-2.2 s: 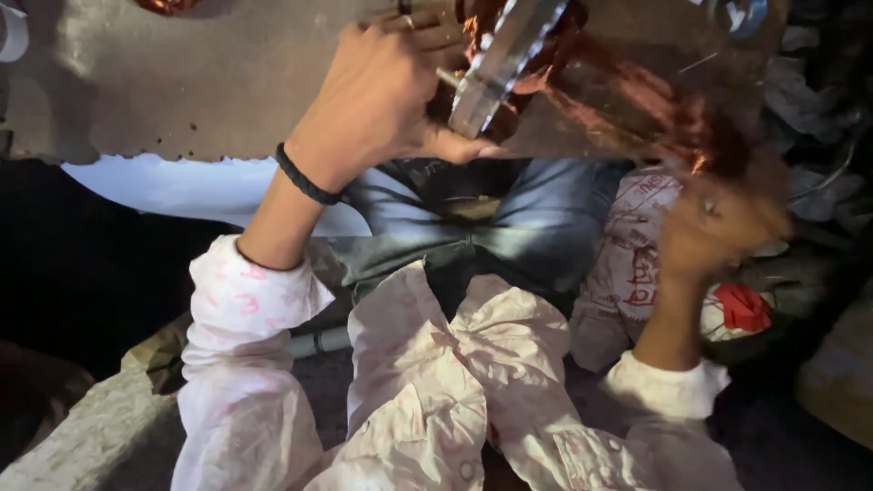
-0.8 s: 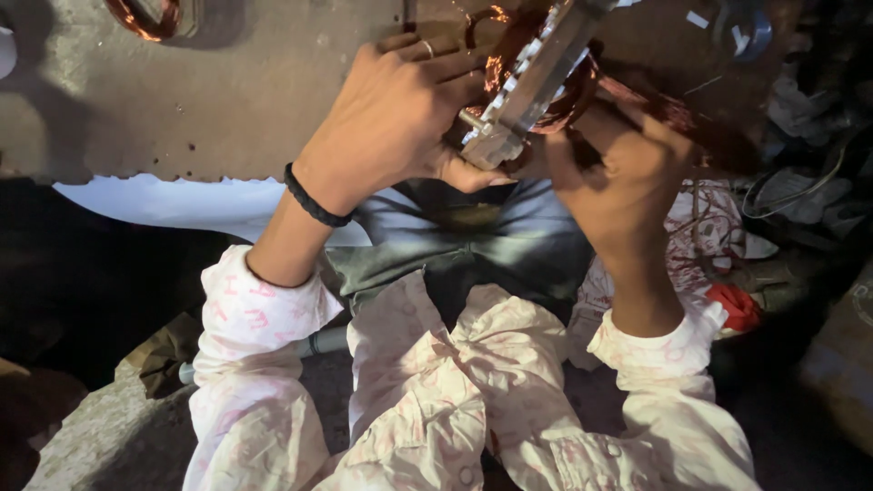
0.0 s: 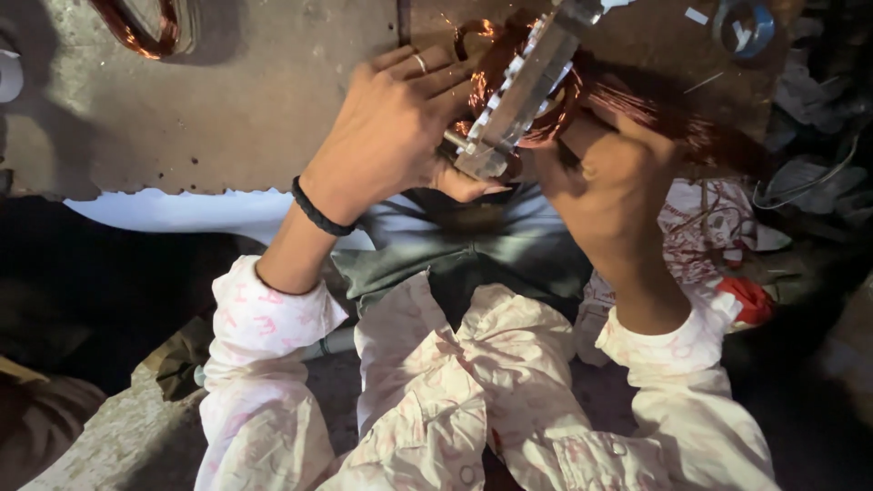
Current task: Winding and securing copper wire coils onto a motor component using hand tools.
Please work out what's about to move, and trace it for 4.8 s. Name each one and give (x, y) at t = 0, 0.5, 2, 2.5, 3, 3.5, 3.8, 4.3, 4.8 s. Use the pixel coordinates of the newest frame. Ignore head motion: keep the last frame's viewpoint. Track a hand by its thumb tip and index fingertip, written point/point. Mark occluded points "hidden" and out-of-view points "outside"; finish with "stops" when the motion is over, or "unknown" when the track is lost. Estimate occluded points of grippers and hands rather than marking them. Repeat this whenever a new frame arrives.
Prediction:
metal motor stator with copper windings: (528, 86) (515, 84) (513, 87) (517, 92) (518, 92) (497, 82) (493, 84) (514, 98) (527, 102)
long copper wire coil: (662, 120) (658, 115) (651, 110) (658, 112) (648, 111) (653, 89) (645, 84) (642, 111) (645, 119)
left hand: (492, 194)/(479, 79) (492, 193)/(475, 62) (493, 178)/(493, 60) (495, 178)/(482, 64) (495, 181)/(480, 76) (486, 174)/(465, 33) (485, 172)/(460, 26) (464, 190)/(473, 101) (481, 189)/(480, 110)
right hand: (536, 138)/(557, 130) (546, 122)/(552, 119) (543, 134)/(545, 131) (547, 135)/(553, 115) (552, 133)/(550, 114) (555, 88)/(554, 74) (556, 87)/(555, 73) (555, 133)/(540, 110) (565, 139)/(556, 125)

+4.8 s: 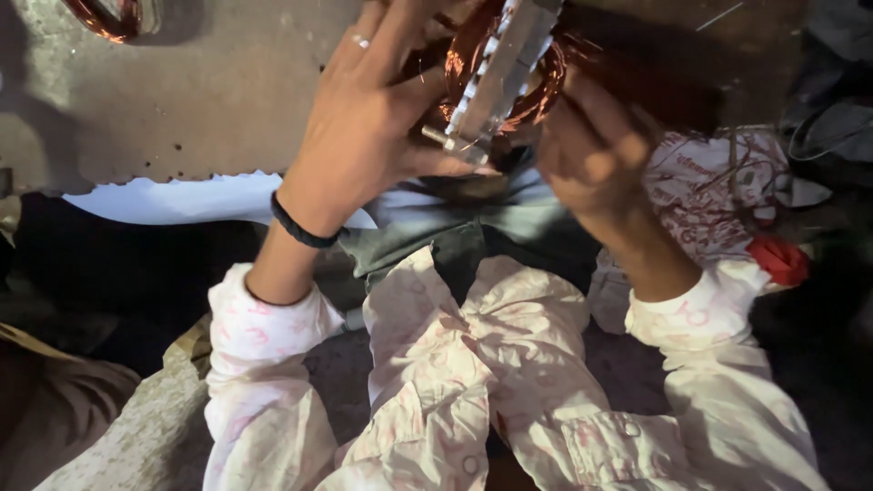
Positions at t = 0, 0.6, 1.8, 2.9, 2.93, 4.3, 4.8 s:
metal motor stator with copper windings: (506, 71) (472, 56) (452, 63) (456, 52) (456, 51) (477, 79) (462, 62)
long copper wire coil: (641, 79) (541, 105) (511, 129) (488, 128) (487, 128) (510, 121) (495, 109)
left hand: (464, 171)/(455, 85) (490, 74)/outside (375, 74)/(369, 72) (354, 137)/(387, 76) (355, 136)/(396, 74) (434, 93)/(454, 66) (398, 145)/(405, 85)
right hand: (555, 108)/(543, 94) (559, 74)/(569, 59) (523, 99)/(518, 88) (489, 114)/(496, 107) (489, 113)/(495, 104) (499, 127)/(504, 101) (494, 109)/(496, 93)

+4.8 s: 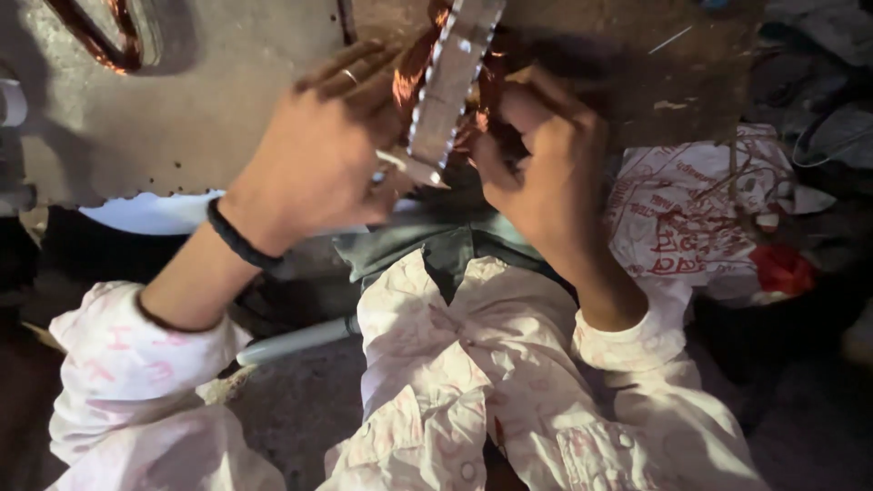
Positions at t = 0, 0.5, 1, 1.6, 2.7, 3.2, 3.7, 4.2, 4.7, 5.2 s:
metal motor stator with copper windings: (449, 82) (455, 59) (460, 55) (477, 61) (474, 60) (471, 54) (463, 50) (440, 78) (427, 89) (429, 95)
long copper wire coil: (477, 130) (470, 134) (478, 121) (490, 124) (499, 147) (552, 152) stops
small white insulation paper piece: hidden hidden hidden hidden hidden hidden hidden (626, 104) (639, 132) (564, 116)
left hand: (390, 163)/(395, 105) (360, 139)/(388, 81) (368, 144)/(357, 102) (397, 135)/(412, 73) (403, 139)/(428, 64) (426, 180)/(431, 54) (473, 113)/(422, 73) (443, 165)/(408, 79) (437, 157)/(400, 73) (435, 184)/(415, 91)
right hand: (482, 127)/(482, 111) (473, 114)/(494, 102) (488, 99)/(502, 94) (493, 116)/(499, 108) (500, 142)/(504, 128) (591, 61)/(580, 4) (590, 26)/outside (626, 133)/(635, 121) (651, 134)/(643, 125) (711, 134)/(685, 132)

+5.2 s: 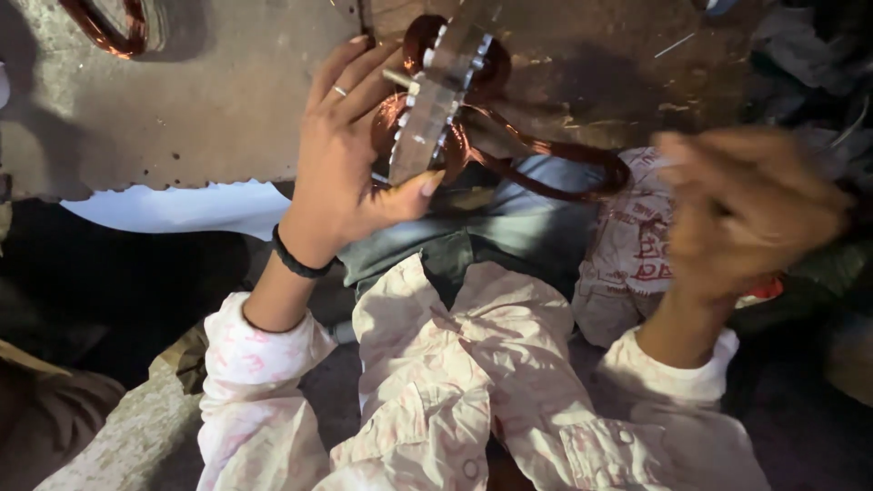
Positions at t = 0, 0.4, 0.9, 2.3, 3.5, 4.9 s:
metal motor stator with copper windings: (435, 95) (449, 91) (450, 88) (461, 86) (467, 95) (444, 113)
long copper wire coil: (548, 155) (548, 155) hidden hidden hidden (503, 140)
small white insulation paper piece: (561, 122) (490, 101) (479, 96) hidden hidden hidden
left hand: (438, 180)/(419, 91) (454, 171)/(413, 76) (455, 164)/(412, 65) (462, 164)/(430, 72) (456, 182)/(440, 85) (456, 176)/(385, 6)
right hand: (695, 144)/(672, 140) (506, 112)/(506, 86) (493, 116)/(500, 100) (504, 109)/(500, 96) (506, 87)/(545, 47) (490, 152)/(499, 126)

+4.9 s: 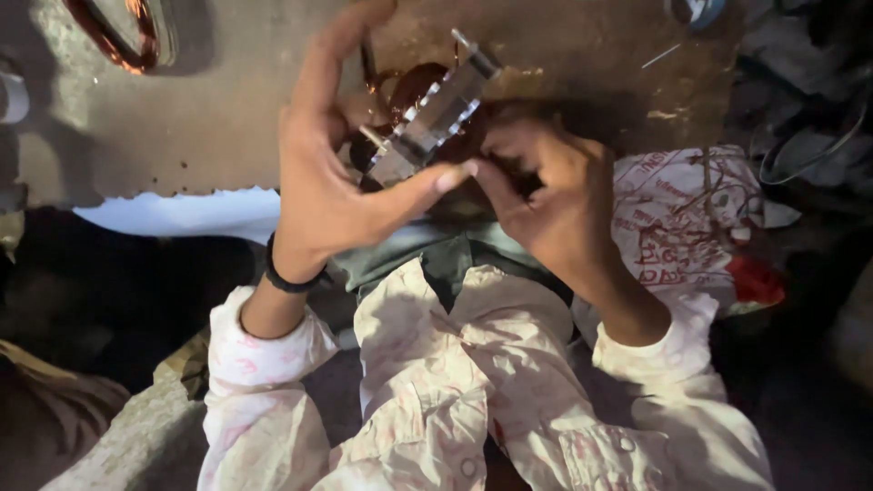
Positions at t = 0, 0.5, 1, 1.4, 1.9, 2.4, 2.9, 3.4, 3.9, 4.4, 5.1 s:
metal motor stator with copper windings: (432, 115) (421, 64) (416, 72) (398, 112) (420, 88) (424, 98) (429, 113) stops
long copper wire coil: (491, 143) (487, 143) (511, 143) (538, 134) (544, 129) (550, 138) (549, 161) (571, 159) (522, 138) (559, 120) (564, 118)
left hand: (445, 173)/(377, 16) (419, 26)/(392, 62) (407, 70)/(393, 57) (419, 139)/(381, 83) (405, 70)/(395, 45) unknown
right hand: (480, 156)/(487, 131) (565, 167)/(526, 184) (605, 193)/(593, 228) (645, 185)/(628, 200) (652, 163)/(639, 195) (655, 177)/(635, 200) (636, 227)/(617, 216) (600, 228)/(613, 224) (498, 174)/(519, 93) (533, 164)/(542, 64) (537, 158)/(549, 63)

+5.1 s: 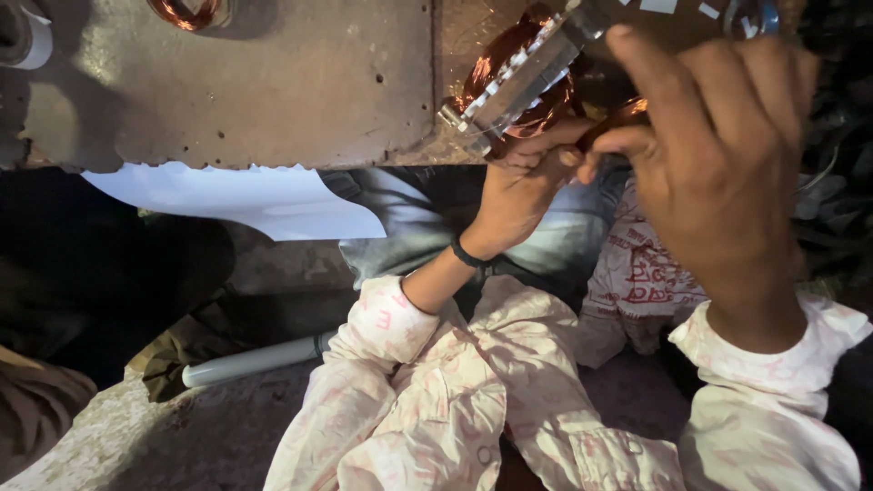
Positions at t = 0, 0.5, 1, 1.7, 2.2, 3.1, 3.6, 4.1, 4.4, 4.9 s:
metal motor stator with copper windings: (527, 79) (527, 79) (527, 79) (541, 84) (533, 87) (565, 69) (543, 64) (548, 64) (551, 66) (566, 65)
long copper wire coil: (617, 117) (608, 121) (614, 109) (634, 120) (619, 85) (616, 97) (616, 82) (624, 87) (627, 87) (627, 110)
left hand: (574, 155)/(591, 132) (496, 221)/(426, 157) (442, 105)/(441, 89) (475, 136)/(530, 114) (470, 142)/(504, 134) (476, 72)/(496, 45) (466, 62)/(462, 55) (482, 52)/(469, 51) (475, 54)/(471, 50) (486, 54)/(494, 52)
right hand: (609, 146)/(639, 54) (599, 146)/(646, 36) (638, 83)/outside (614, 193)/(639, 202) (595, 106)/(573, 88) (577, 111)/(574, 111) (587, 98)/(577, 88) (582, 104)/(580, 96) (578, 101)/(580, 109) (592, 105)/(583, 114)

